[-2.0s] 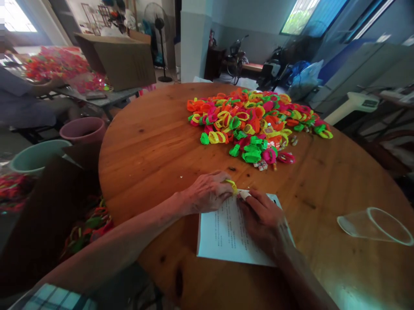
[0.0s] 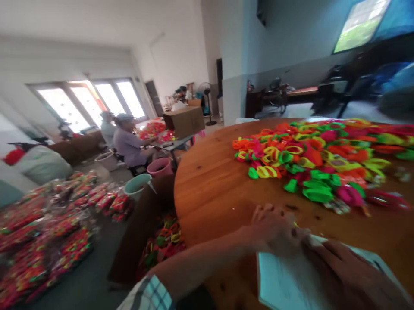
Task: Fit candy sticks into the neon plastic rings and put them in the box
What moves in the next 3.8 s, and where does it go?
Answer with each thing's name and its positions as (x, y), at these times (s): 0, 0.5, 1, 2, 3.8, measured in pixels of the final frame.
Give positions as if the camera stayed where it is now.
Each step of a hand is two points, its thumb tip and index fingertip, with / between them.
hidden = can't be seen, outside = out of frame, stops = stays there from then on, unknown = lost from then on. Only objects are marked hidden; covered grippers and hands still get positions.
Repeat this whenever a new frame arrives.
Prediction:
yellow plastic ring: (295, 226) (291, 222) (287, 219) hidden hidden
green plastic ring: (318, 195) (318, 195) (318, 195) (318, 195) (285, 216)

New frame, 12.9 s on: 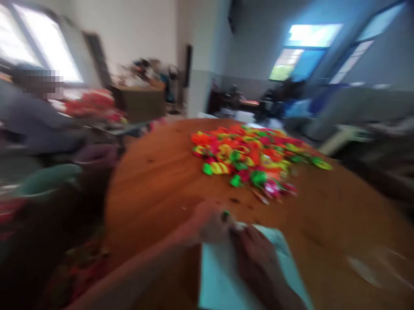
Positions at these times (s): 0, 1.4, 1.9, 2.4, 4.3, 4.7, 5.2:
green plastic ring: (225, 215) (121, 195) hidden hidden hidden hidden hidden
green plastic ring: (236, 181) (236, 181) (236, 181) (231, 184) hidden (229, 219) (229, 215)
candy stick: (260, 196) (268, 196) (261, 224) hidden hidden (243, 227) (245, 224)
left hand: (228, 217)/(221, 216) (139, 196)/(135, 198) (236, 183)/(226, 188) (234, 185)/(228, 189) unknown
right hand: (222, 228)/(216, 222) (269, 209)/(265, 205) (268, 242)/(258, 237) (279, 262)/(265, 257) unknown

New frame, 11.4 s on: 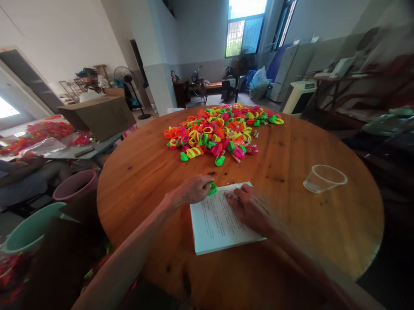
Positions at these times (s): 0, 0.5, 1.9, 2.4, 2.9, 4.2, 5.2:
pink plastic ring: (238, 153) (238, 153) (238, 153) (225, 167) (212, 181) (214, 186) (208, 188)
right hand: (231, 197)/(235, 201) (224, 193)/(224, 198) (226, 202)/(222, 202) unknown

